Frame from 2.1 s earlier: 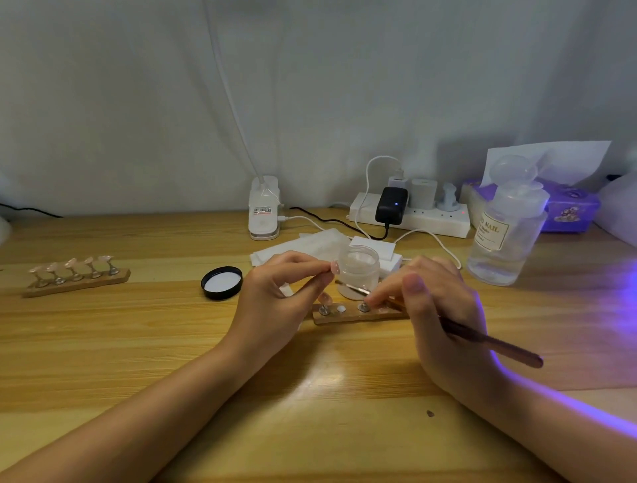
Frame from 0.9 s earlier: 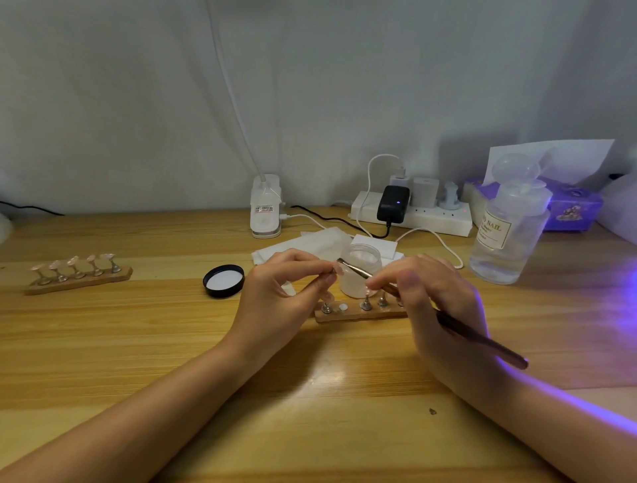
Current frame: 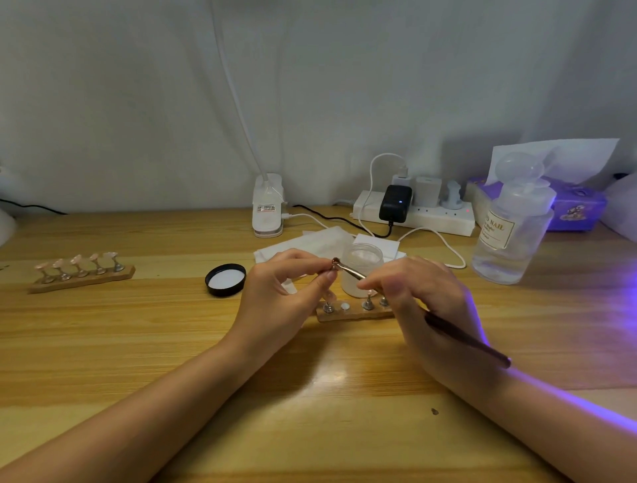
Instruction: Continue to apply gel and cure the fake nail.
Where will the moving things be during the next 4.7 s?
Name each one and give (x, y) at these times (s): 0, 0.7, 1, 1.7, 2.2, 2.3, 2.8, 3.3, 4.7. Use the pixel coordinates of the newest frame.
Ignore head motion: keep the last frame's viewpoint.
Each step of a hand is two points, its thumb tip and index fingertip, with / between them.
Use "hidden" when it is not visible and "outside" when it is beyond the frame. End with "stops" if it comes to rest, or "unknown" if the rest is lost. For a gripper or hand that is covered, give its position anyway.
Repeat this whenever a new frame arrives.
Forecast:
brown-handled nail brush: (426, 316) (432, 317) (441, 322) (440, 324) (437, 323) (424, 318) (426, 319) (437, 322) (443, 323)
right hand: (394, 265)/(359, 280) (401, 262)/(364, 281) (412, 266)/(368, 287) (407, 267)/(366, 297) (406, 266)/(365, 289) (392, 267)/(360, 282) (396, 266)/(360, 286) (407, 267)/(363, 295) (408, 267)/(367, 302)

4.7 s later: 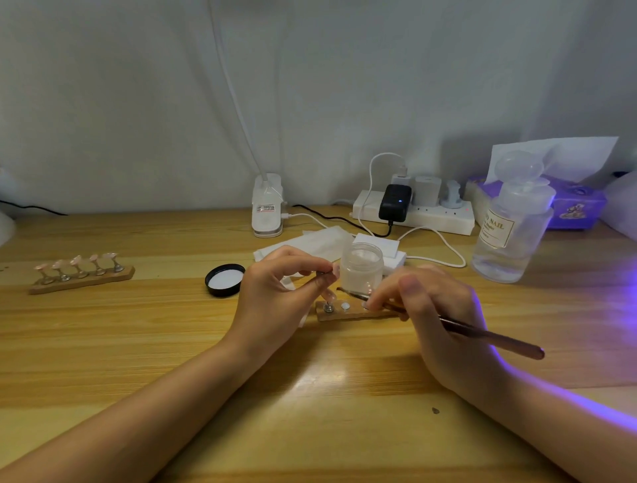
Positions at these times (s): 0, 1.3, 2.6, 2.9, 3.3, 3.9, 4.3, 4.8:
brown-handled nail brush: (443, 323) (428, 313) (424, 317) (434, 327) (436, 323) (427, 312) (423, 313) (429, 320)
left hand: (336, 277)/(338, 263) (334, 271)/(341, 244) (335, 272)/(344, 250) (335, 272)/(344, 252) (333, 271)/(343, 251) (328, 267)/(343, 246) (326, 267)/(340, 248) (325, 267)/(340, 253)
right hand: (408, 266)/(367, 302) (393, 264)/(359, 277) (390, 266)/(360, 279) (400, 269)/(367, 293) (402, 266)/(366, 289) (399, 262)/(360, 279) (398, 264)/(358, 277) (393, 268)/(354, 290)

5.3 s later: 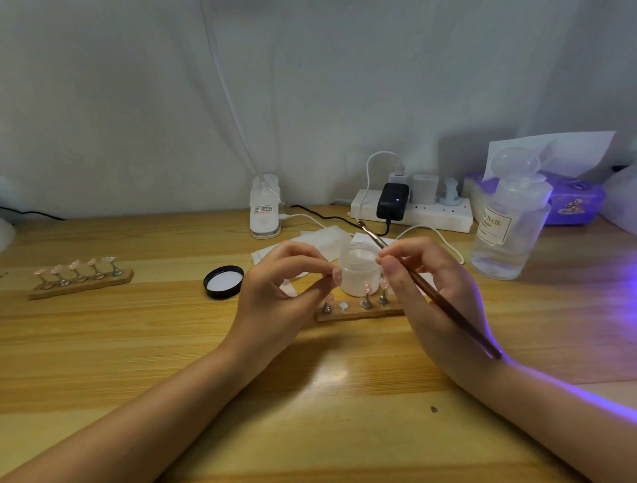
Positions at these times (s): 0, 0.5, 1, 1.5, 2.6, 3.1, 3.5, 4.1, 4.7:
brown-handled nail brush: (430, 291) (439, 286) (439, 286) (440, 284) (443, 283) (451, 255) (379, 215) (430, 217) (462, 270)
pink fake nail on metal stand: (336, 276) (345, 289) (344, 295) (330, 301) stops
pink fake nail on metal stand: (366, 297) (366, 297) (366, 297) (366, 297) (343, 287) (337, 266) (329, 262) (332, 263) (335, 265)
left hand: (341, 279)/(345, 265) (363, 294)/(357, 281) (371, 304)/(360, 275) (355, 314)/(344, 288) (356, 287)/(349, 285) (339, 276)/(345, 257) (334, 269)/(343, 256) (339, 272)/(344, 255) (338, 276)/(347, 259)
right hand: (384, 257)/(376, 253) (394, 248)/(387, 248) (396, 248)/(388, 248) (397, 248)/(387, 248) (404, 246)/(382, 257) (410, 215)/(395, 239) (337, 215)/(363, 238) (401, 186)/(402, 218) (456, 213)/(408, 244)

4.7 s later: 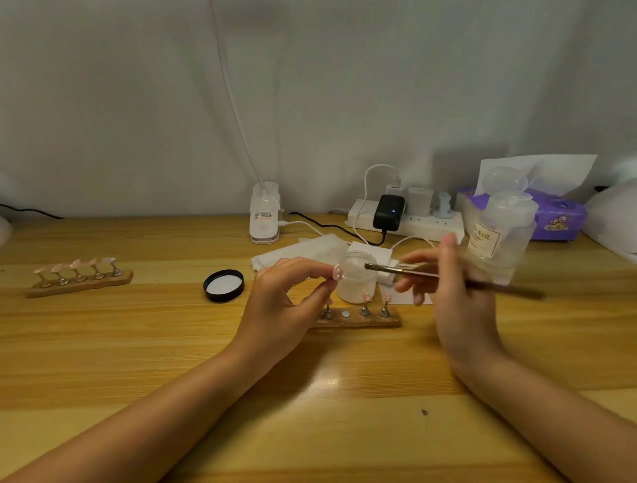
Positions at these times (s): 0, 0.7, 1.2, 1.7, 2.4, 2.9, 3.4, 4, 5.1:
brown-handled nail brush: (454, 281) (444, 321) (442, 322) (440, 321) (417, 319) (420, 319) (427, 321) (425, 328) (433, 313)
right hand: (449, 228)/(404, 255) (413, 267)/(377, 299) (410, 269)/(374, 299) (404, 269)/(374, 297) (384, 275)/(359, 293) (387, 270)/(358, 292) (394, 266)/(365, 288) (391, 274)/(358, 298) (402, 266)/(369, 287)

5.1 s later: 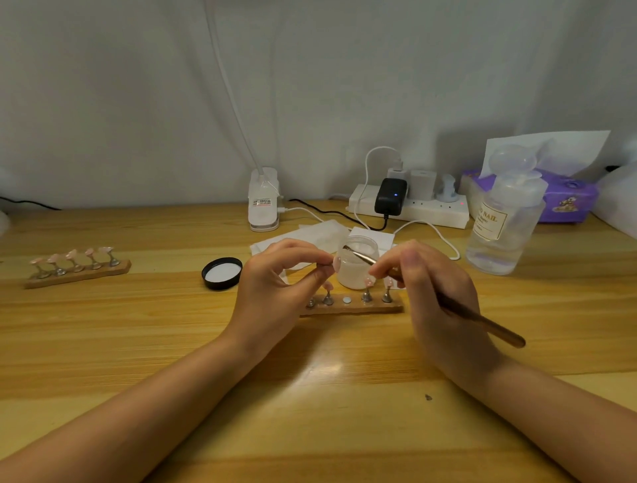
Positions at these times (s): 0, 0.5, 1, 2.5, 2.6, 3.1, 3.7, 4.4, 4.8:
brown-handled nail brush: (437, 297) (434, 301) (432, 302) (423, 297) (430, 301) (429, 299) (431, 310) (436, 302) (442, 307)
left hand: (334, 269)/(337, 259) (340, 266)/(342, 257) (340, 266)/(342, 257) (336, 262)/(344, 243) (336, 262)/(344, 240) (337, 262)/(346, 245) (335, 263)/(341, 240) (335, 266)/(343, 246) (336, 267)/(343, 252)
right hand: (404, 249)/(370, 271) (401, 250)/(368, 275) (400, 249)/(366, 274) (394, 250)/(358, 262) (393, 250)/(359, 272) (395, 249)/(360, 272) (392, 256)/(356, 288) (400, 253)/(370, 271) (406, 254)/(372, 289)

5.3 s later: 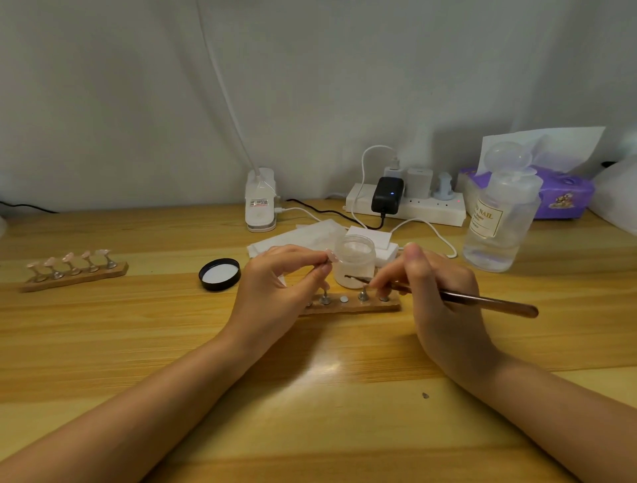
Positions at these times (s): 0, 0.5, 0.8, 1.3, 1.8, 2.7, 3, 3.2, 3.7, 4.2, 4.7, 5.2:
brown-handled nail brush: (442, 295) (453, 279) (455, 272) (455, 271) (454, 273) (399, 293) (395, 296) (395, 299) (405, 298) (401, 301) (414, 283) (474, 238)
pink fake nail on metal stand: (331, 257) (329, 251) (343, 270) (348, 286) (337, 293) stops
pink fake nail on metal stand: (363, 293) (363, 293) (363, 293) (363, 293) (363, 293) (357, 292) (358, 293) (359, 292) (358, 285) (353, 287) (338, 283) (335, 258)
left hand: (331, 267)/(339, 249) (343, 257)/(343, 246) (359, 275)/(354, 267) (360, 297)/(346, 270) (369, 300)/(351, 271) (360, 315)/(348, 275) (358, 317)/(347, 279) (358, 315)/(346, 278) (354, 302)/(343, 291) (354, 297)/(344, 291) (349, 287)/(351, 275) (335, 268)/(345, 246)
right hand: (409, 245)/(371, 282) (428, 234)/(384, 258) (431, 226)/(391, 249) (431, 227)/(391, 250) (429, 227)/(389, 251) (347, 300)/(356, 269) (351, 293)/(353, 273) (347, 296)/(352, 274) (344, 294)/(361, 270) (342, 297)/(355, 267) (365, 253)/(365, 232) (442, 200)/(404, 212)

